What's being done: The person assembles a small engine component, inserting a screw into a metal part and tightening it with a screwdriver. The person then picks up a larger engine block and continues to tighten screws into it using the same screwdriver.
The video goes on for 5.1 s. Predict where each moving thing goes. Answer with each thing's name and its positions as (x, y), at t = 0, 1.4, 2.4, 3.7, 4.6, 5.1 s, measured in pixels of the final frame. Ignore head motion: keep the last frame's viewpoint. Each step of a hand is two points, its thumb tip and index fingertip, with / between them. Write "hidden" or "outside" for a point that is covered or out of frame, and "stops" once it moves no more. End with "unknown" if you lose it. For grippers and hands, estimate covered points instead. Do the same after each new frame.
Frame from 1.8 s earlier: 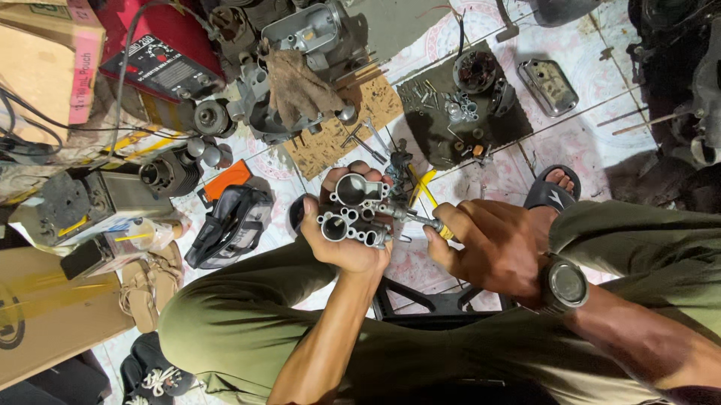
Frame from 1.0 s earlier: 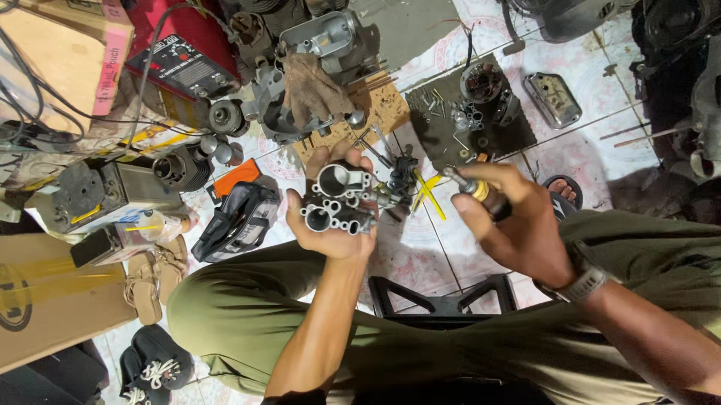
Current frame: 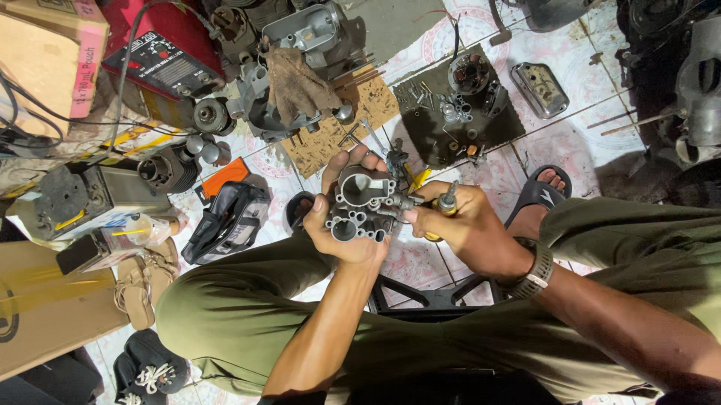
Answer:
grey metal carburetor body: (364, 205) (375, 200) (373, 207) (369, 172) (371, 169) (369, 166)
yellow and black screwdriver: (446, 206) (460, 191) (466, 209) (458, 147) (446, 140) hidden
small metal adjusting screw: (415, 202) (426, 186) (423, 209) hidden hidden hidden
left hand: (319, 200)/(343, 156) (333, 200)/(360, 148) (333, 192)/(371, 156) (329, 151)/(370, 147) (335, 150)/(377, 149) (332, 143)/(368, 145)
right hand: (410, 216)/(406, 211) (419, 204)/(417, 196) (438, 218)/(433, 213) (456, 157)/(460, 144) (452, 157)/(453, 157) (443, 161)/(447, 152)

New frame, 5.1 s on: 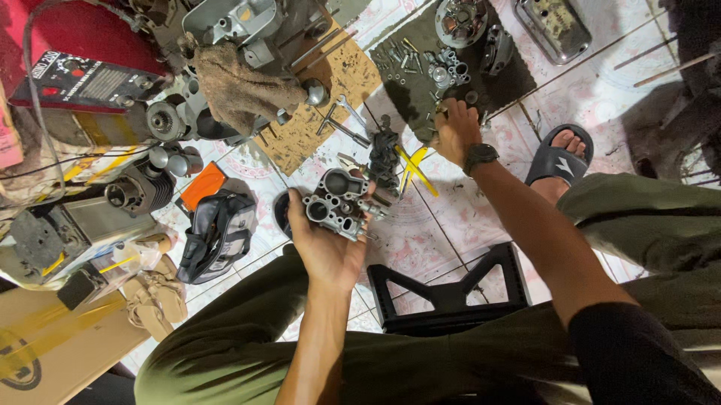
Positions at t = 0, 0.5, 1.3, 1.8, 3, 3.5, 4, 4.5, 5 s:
grey metal carburetor body: (341, 204) (328, 227) (365, 285) (375, 285) (379, 285) (304, 258) (349, 277) (365, 303) (365, 316)
long thin metal screw: hidden (395, 160) (412, 355) (416, 337) (417, 332) (441, 194) (416, 271) (403, 316) (395, 332)
left hand: (289, 187)/(337, 174) (273, 214)/(314, 191) (298, 261)/(359, 232) (314, 262)/(374, 233) (314, 258)/(381, 233) (240, 247)/(291, 217) (294, 255)/(342, 227) (319, 290)/(359, 245) (332, 322)/(359, 256)
right hand: (438, 137)/(441, 127) (403, 159)/(401, 144) (428, 358)/(427, 343) (437, 349)/(439, 329) (435, 343)/(436, 314) (455, 210)/(465, 186) (431, 279)/(430, 254) (421, 324)/(425, 314) (409, 338)/(406, 329)

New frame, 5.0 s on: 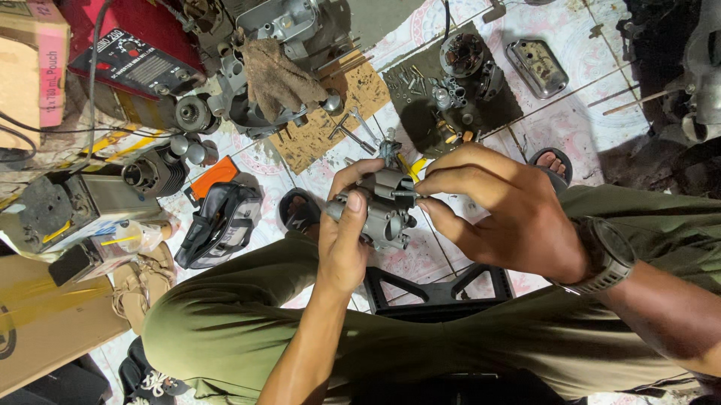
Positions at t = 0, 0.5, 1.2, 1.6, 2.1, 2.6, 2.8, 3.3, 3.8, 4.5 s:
grey metal carburetor body: (381, 208) (380, 205) (373, 204) (375, 205) (372, 201) (381, 198) (387, 196) (349, 179) (358, 159) (342, 166)
long thin metal screw: (409, 196) (410, 196) (407, 198) (409, 199) (446, 180) (421, 199) (423, 201) hidden hidden hidden
left hand: (357, 197)/(379, 167) (360, 201)/(376, 168) (367, 216)/(364, 168) (375, 219)/(368, 170) (390, 238)/(347, 164) (413, 230)/(353, 158) (407, 223)/(353, 150) (331, 172)/(331, 142) (366, 168)/(334, 135) (355, 170)/(323, 142)
right hand: (419, 204)/(418, 189) (416, 207)/(416, 192) (416, 209)/(422, 195) (425, 203)/(426, 193) (458, 193)/(454, 168) (441, 212)/(432, 192) (444, 199)/(437, 184) (452, 112)/(450, 117) (443, 157)/(448, 155) (439, 143)/(442, 137)

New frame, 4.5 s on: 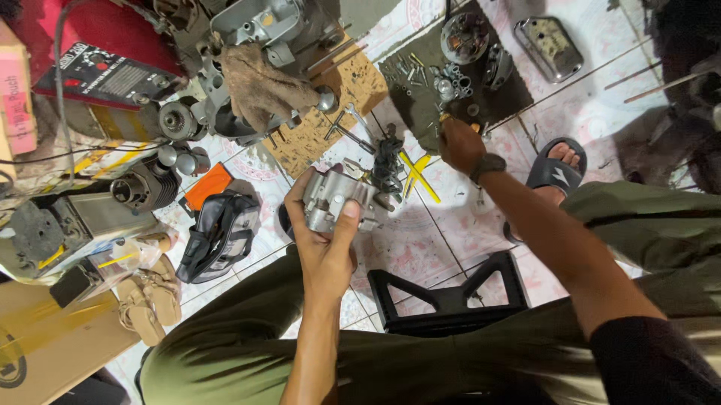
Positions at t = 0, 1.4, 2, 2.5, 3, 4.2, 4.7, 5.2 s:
grey metal carburetor body: (338, 202) (358, 298) (351, 292) (360, 290) (368, 278) (371, 257) (374, 261) (376, 260)
short metal screw: hidden (472, 337) (455, 323) (429, 346) (415, 346) (409, 313) (410, 307) (410, 301)
left hand: (353, 210)/(315, 174) (425, 332)/(323, 240) (418, 300)/(299, 263) (422, 301)/(308, 260) (411, 281)/(322, 250) (404, 274)/(328, 228) (403, 270)/(332, 229) (408, 272)/(334, 225)
right hand: (441, 139)/(444, 132) (467, 346)/(476, 326) (466, 320)/(449, 304) (450, 350)/(425, 334) (425, 353)/(419, 344) (424, 321)/(408, 309) (419, 317)/(408, 302) (420, 309)/(409, 295)

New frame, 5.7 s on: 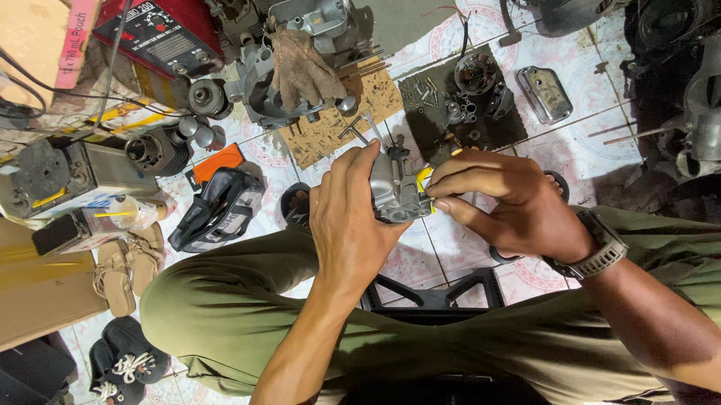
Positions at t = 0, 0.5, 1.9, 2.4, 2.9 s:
grey metal carburetor body: (397, 189) (397, 190) (404, 191) (409, 192) (409, 197)
left hand: (414, 212)/(374, 144) (414, 219)/(377, 146) (412, 220)/(387, 147) stops
right hand: (437, 205)/(429, 194) (432, 206)/(429, 195) (435, 202)/(445, 202) (439, 197)/(461, 208) (439, 200)/(441, 205)

